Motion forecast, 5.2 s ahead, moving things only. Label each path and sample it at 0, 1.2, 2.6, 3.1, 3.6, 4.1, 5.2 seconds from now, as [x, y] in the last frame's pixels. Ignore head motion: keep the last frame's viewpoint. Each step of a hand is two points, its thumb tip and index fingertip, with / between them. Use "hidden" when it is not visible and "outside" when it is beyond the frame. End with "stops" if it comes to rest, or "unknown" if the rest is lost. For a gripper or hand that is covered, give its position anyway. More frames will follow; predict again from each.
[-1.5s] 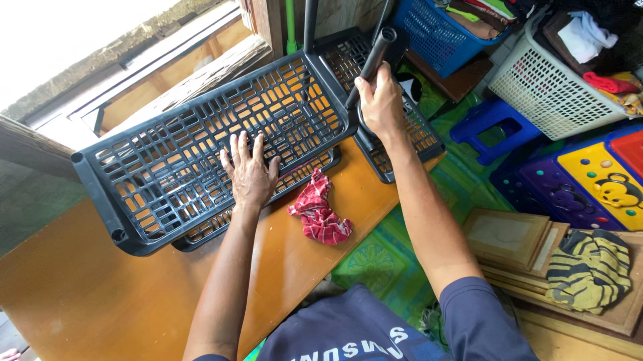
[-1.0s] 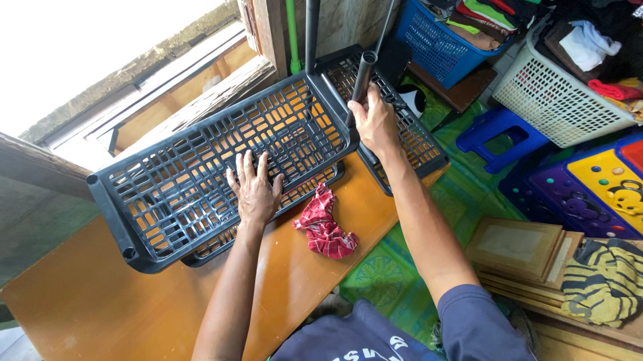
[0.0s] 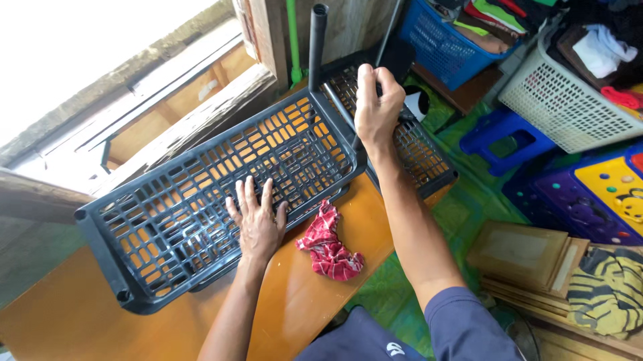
large black slotted plastic tray: [225, 196] [226, 193] [222, 189] [225, 189] [227, 190] [227, 190] [228, 182]
black plastic tube: [366, 112] [368, 118] [364, 114] [365, 115] [379, 105] stops
black plastic tube: [316, 48] [316, 48] [316, 48] [316, 48] [318, 38] [316, 35] [322, 74]
left hand: [286, 204]/[268, 181] [286, 205]/[269, 182] [284, 201]/[266, 180] [285, 202]/[268, 179] [288, 202]/[270, 180] [287, 199]/[270, 178] [282, 211]/[273, 194]
right hand: [366, 68]/[364, 96] [376, 61]/[364, 64] [369, 68]/[360, 93] [365, 63]/[361, 87] [300, 24]/[327, 16] [303, 30]/[313, 32] [376, 174]/[380, 168]

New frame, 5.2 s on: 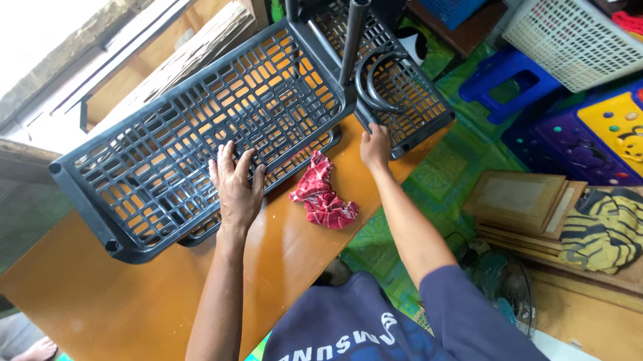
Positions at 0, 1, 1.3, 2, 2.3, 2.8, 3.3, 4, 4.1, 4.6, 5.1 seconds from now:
red checked cloth: [321, 196] [321, 196] [321, 196] [330, 197] [299, 195] [299, 185] [298, 180] [307, 169] [319, 158] [324, 158] [314, 206]
black plastic tube: [364, 118] [383, 117] [373, 113] [285, 154] [299, 158] [301, 188] [304, 181] [310, 183] [309, 185] [310, 191] [251, 186]
left hand: [263, 169]/[252, 151] [270, 167]/[266, 156] [316, 169]/[313, 151] [271, 181]/[280, 162] [285, 189]/[291, 171] [290, 205]/[292, 190] [295, 212]/[291, 195] [300, 222]/[291, 194] [302, 226]/[292, 198] [298, 229]/[288, 205] [281, 189]/[285, 182]
right hand: [366, 133]/[371, 126] [374, 155]/[372, 154] [357, 167]/[355, 158] [328, 203]/[334, 190] [296, 202]/[309, 184] [297, 180]/[304, 165] [303, 171]/[306, 159] [312, 159]/[317, 148] [321, 148]/[326, 137] [325, 150]/[329, 138] [314, 188]/[310, 180]

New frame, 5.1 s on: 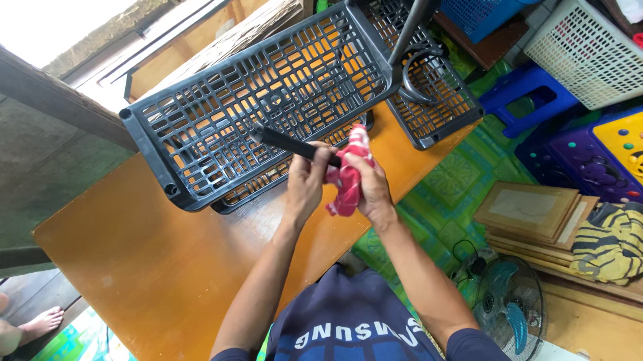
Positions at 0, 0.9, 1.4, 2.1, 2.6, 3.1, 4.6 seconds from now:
red checked cloth: [349, 173] [347, 139] [353, 137] [359, 125] [373, 119] [360, 124] [366, 149]
black plastic tube: [295, 146] [341, 167] [347, 163] [348, 157] [358, 152] [352, 154] [350, 160]
left hand: [323, 150]/[327, 146] [339, 184]/[340, 162] [345, 185]/[339, 158] [342, 188]/[340, 158] [346, 181]/[345, 160] [336, 172]/[347, 166] [336, 173]/[343, 173]
right hand: [351, 156]/[346, 151] [345, 133]/[362, 109] [356, 127]/[363, 113] [358, 119]/[386, 98] [374, 109]/[394, 96] [363, 115]/[371, 107] [384, 132]/[374, 129]

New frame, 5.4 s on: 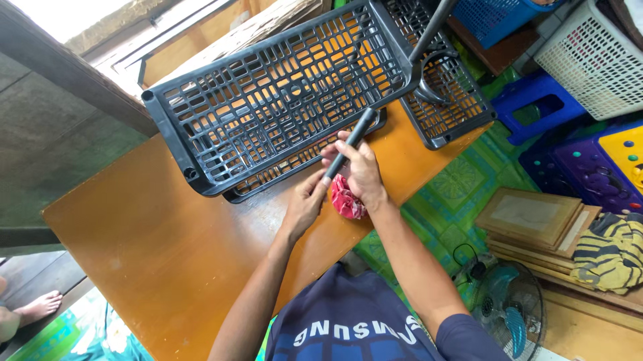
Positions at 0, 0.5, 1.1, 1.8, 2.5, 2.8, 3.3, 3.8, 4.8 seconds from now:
large black slotted plastic tray: [281, 94] [276, 100] [295, 92] [299, 80] [276, 87] [276, 87] [276, 87] [290, 89] [297, 87]
black plastic tube: [348, 147] [369, 128] [393, 94] [160, 56] [109, 70] [99, 68] [111, 64] [119, 67] [132, 63]
left hand: [329, 180]/[334, 170] [203, 167]/[177, 159] [216, 162]/[205, 155] [183, 108]/[169, 94] [135, 67]/[109, 42] [137, 76]/[107, 50] [155, 87]/[134, 62] [164, 94]/[152, 82] [242, 135]/[212, 120]
right hand: [343, 145]/[342, 137] [355, 109]/[374, 111] [394, 77]/[393, 79] [151, 69]/[170, 62] [155, 80]/[142, 58] [152, 83]/[139, 68] [205, 107]/[202, 80] [272, 143]/[270, 125] [287, 131]/[284, 114]

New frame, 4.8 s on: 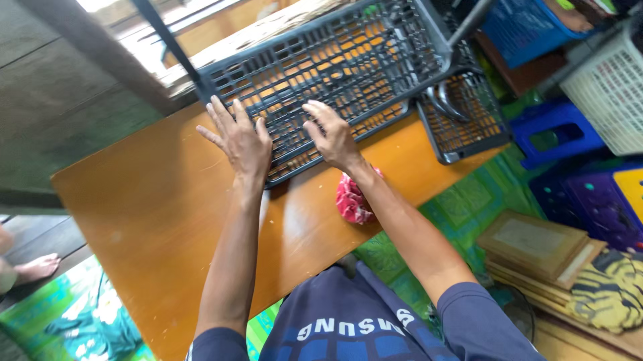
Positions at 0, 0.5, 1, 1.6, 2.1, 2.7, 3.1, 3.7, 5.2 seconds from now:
red checked cloth: [355, 198] [355, 198] [355, 198] [355, 198] [355, 198] [355, 198] [355, 198] [361, 176] [388, 130]
black plastic tube: hidden hidden hidden hidden [407, 82] [432, 117] [458, 118] [352, 114] [377, 158]
left hand: [262, 122]/[234, 102] [304, 117]/[289, 96] [304, 124]/[290, 102] [301, 127]/[286, 106] [303, 127]/[288, 105] [311, 122]/[298, 103] [392, 151]/[389, 125] [335, 140]/[346, 135] [365, 176]/[370, 188]
right hand: [308, 124]/[307, 106] [416, 123]/[417, 120] [408, 89]/[412, 82] [416, 73]/[409, 66] [414, 106]/[414, 108] [421, 151]/[418, 152] [432, 166]/[431, 164] [335, 203]/[348, 174] [399, 114]/[402, 109]

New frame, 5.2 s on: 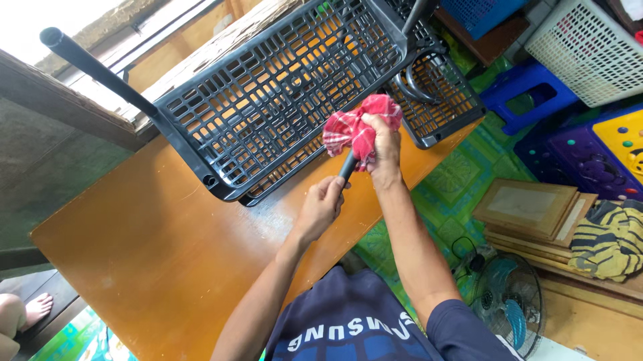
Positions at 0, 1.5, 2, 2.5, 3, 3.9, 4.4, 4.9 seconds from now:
red checked cloth: [361, 128] [374, 121] [380, 126] [390, 157] [370, 123] [352, 156] [356, 160] [364, 158]
black plastic tube: [353, 158] [351, 151] [351, 154] [308, 155] [356, 159] [345, 171] [354, 168] [347, 191]
left hand: [342, 178]/[351, 188] [335, 170]/[341, 169] [340, 172]/[335, 159] [305, 137]/[316, 136] [352, 178]/[350, 172] [344, 177]/[339, 187] [347, 186]/[342, 179] [351, 181]/[351, 199]
right hand: [368, 111]/[370, 106] [382, 110]/[378, 107] [389, 116]/[386, 116] [387, 146]/[396, 133] [372, 115]/[374, 103] [357, 146]/[357, 135] [356, 150]/[363, 142] [374, 151]/[364, 144]

